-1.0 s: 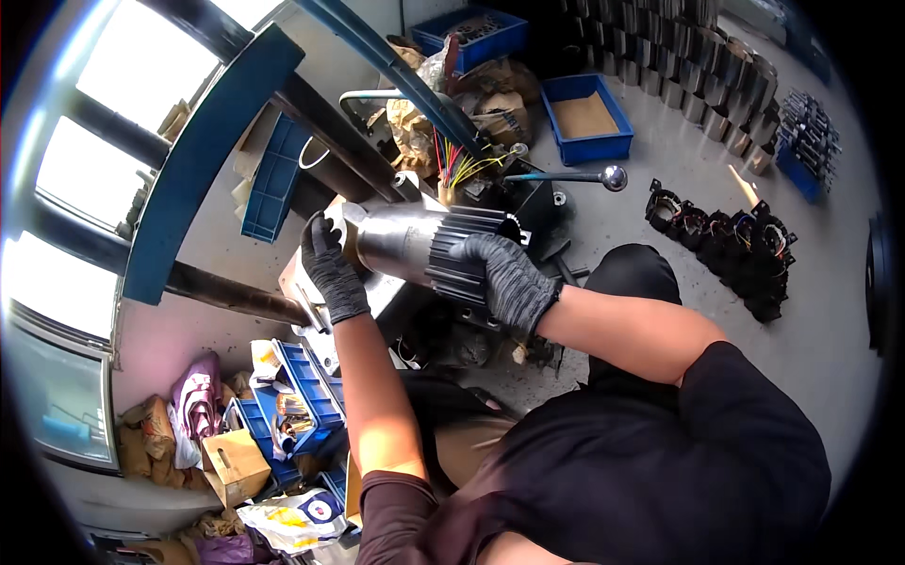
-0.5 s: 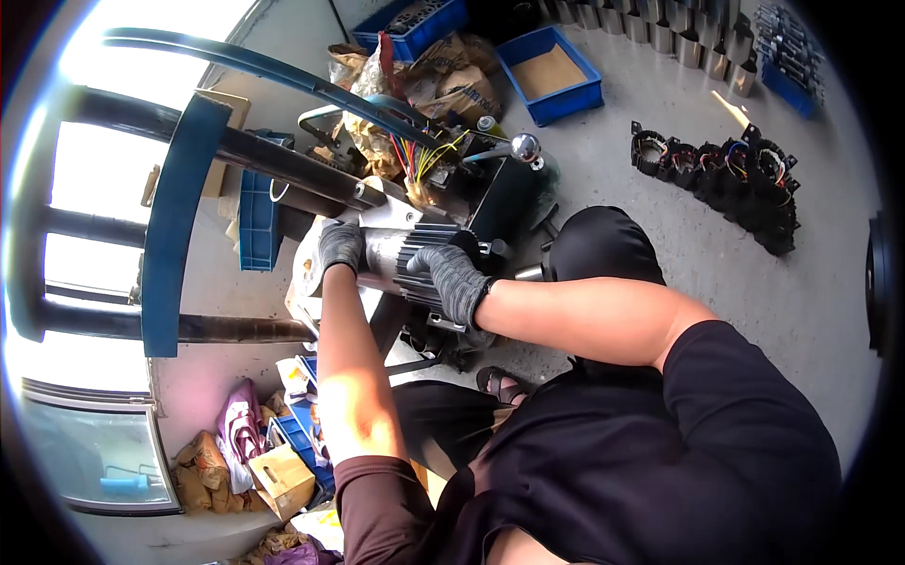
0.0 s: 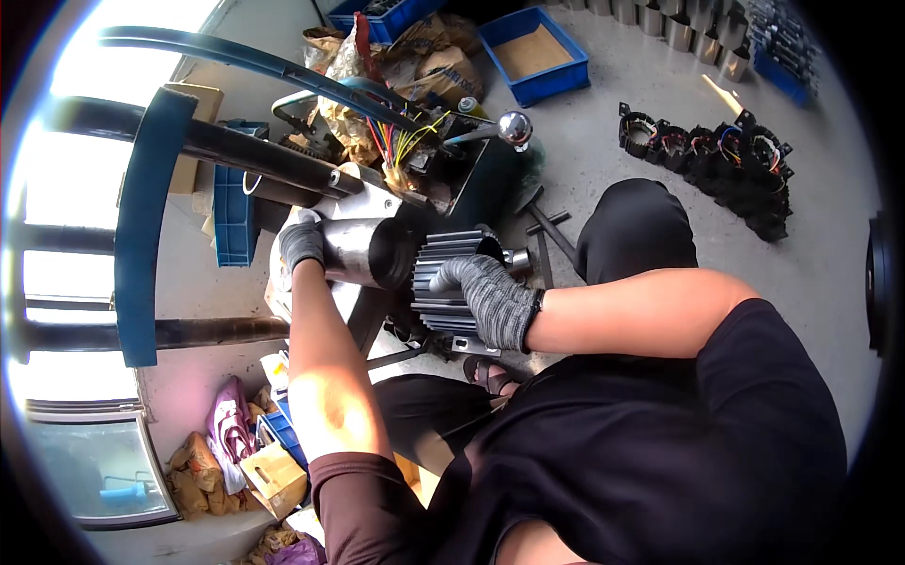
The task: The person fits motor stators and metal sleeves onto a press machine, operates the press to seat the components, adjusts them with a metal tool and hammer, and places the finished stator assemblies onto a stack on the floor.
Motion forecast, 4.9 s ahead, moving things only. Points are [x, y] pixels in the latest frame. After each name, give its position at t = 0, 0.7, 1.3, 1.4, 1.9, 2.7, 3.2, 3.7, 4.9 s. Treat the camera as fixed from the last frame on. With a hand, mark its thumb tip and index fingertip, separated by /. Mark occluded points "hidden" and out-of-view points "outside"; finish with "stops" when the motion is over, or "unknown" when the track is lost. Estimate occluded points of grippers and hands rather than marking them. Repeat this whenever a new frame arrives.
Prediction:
black finned motor stator housing: [458, 281] [728, 72] [694, 282] [700, 282] [681, 278] [674, 278] [663, 236] [653, 138] [643, 132]
smooth steel cylindrical sleeve: [362, 253] [346, 251] [335, 257] [343, 240] [329, 259] [320, 268] [340, 262] [347, 265] [363, 258]
left hand: [316, 208]/[305, 228] [296, 216]/[296, 228] [288, 227]/[291, 235] [299, 206]/[302, 213] [286, 222]/[291, 230] [276, 234]/[284, 242] [292, 225]/[300, 232] [297, 227]/[304, 234] [305, 224]/[303, 232]
right hand: [432, 274]/[431, 285] [709, 72]/[703, 52] [674, 278]/[674, 282] [686, 298]/[689, 297] [675, 313]/[673, 288] [676, 292]/[670, 300] [669, 255]/[665, 257] [653, 147]/[654, 149] [617, 152]/[614, 159]

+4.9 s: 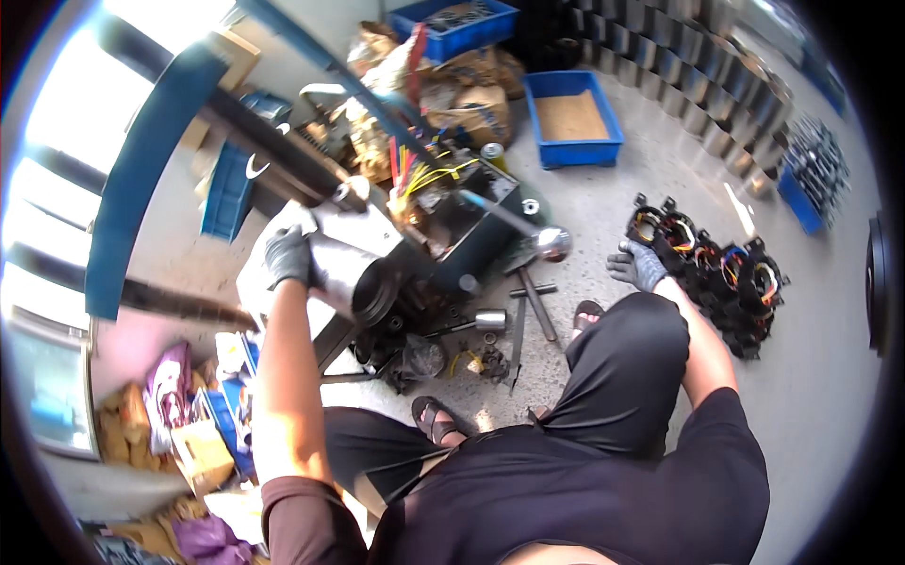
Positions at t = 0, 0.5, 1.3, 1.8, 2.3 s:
smooth steel cylindrical sleeve: [346, 278] [368, 268] [347, 276] [256, 237] [265, 234]
left hand: [300, 227]/[295, 233] [297, 233]/[301, 246] [320, 281]/[348, 280] [278, 256]/[276, 227] [289, 255]/[310, 246]
right hand: [623, 242]/[617, 247] [432, 303]/[428, 284] [349, 279]/[353, 260] [253, 272]/[252, 252] [248, 226]/[245, 223]

